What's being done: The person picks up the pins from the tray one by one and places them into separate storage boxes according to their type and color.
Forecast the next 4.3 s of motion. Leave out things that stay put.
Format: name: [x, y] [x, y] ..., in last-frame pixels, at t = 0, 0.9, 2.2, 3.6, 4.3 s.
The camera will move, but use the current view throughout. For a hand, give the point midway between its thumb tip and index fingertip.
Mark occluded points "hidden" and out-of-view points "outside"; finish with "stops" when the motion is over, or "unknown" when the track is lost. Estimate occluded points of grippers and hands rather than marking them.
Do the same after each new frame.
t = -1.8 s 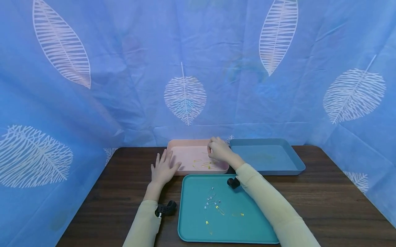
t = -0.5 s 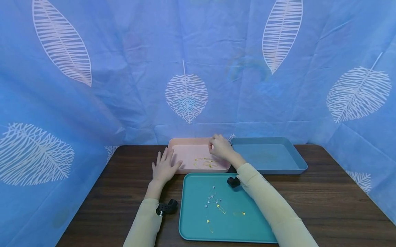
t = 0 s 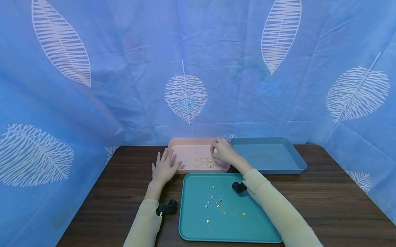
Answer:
right hand: [217, 154] [228, 164] [244, 192] [248, 216] [249, 215]

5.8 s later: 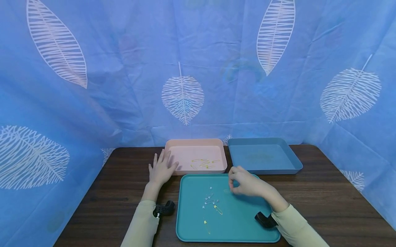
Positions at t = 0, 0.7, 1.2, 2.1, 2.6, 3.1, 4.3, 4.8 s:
gold safety pin: [228, 191] [222, 181] [217, 172] [212, 162] [209, 157] [207, 155] stops
right hand: [237, 190] [229, 180] [225, 172] [220, 160] [217, 154] [215, 151] stops

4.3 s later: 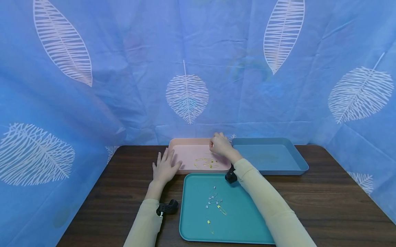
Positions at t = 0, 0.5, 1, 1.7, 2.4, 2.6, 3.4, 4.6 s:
right hand: [217, 149] [218, 148] [221, 153] [226, 164] [227, 175] [227, 179] [216, 201] [215, 226]

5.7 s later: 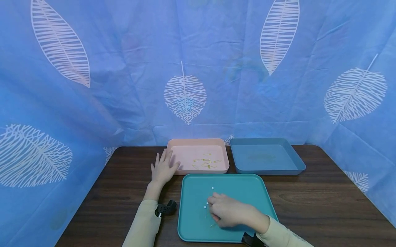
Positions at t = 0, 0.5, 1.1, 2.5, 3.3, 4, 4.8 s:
gold safety pin: [213, 224] [216, 216] [222, 200] [223, 174] [218, 163] [216, 158] [213, 156]
right hand: [224, 220] [226, 211] [230, 196] [230, 171] [225, 158] [223, 154] [222, 152]

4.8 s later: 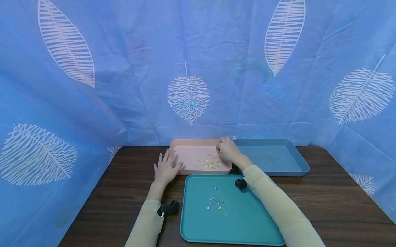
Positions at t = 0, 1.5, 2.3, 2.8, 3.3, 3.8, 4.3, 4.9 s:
right hand: [225, 153] [228, 159] [233, 175] [231, 190] [230, 207] [231, 215] [233, 212] [233, 211]

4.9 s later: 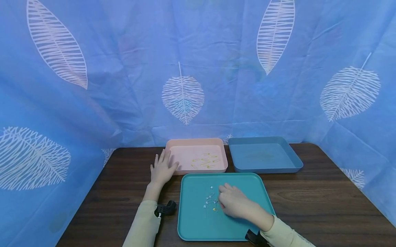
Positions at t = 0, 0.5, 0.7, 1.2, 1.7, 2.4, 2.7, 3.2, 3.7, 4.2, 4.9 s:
gold safety pin: [217, 210] [216, 209] [216, 210] [217, 209] [216, 209] [218, 209] [222, 209] [227, 203] [227, 203] [225, 202] [224, 193]
right hand: [229, 209] [226, 210] [226, 210] [226, 210] [226, 207] [230, 210] [232, 206] [236, 198] [236, 200] [235, 201] [233, 192]

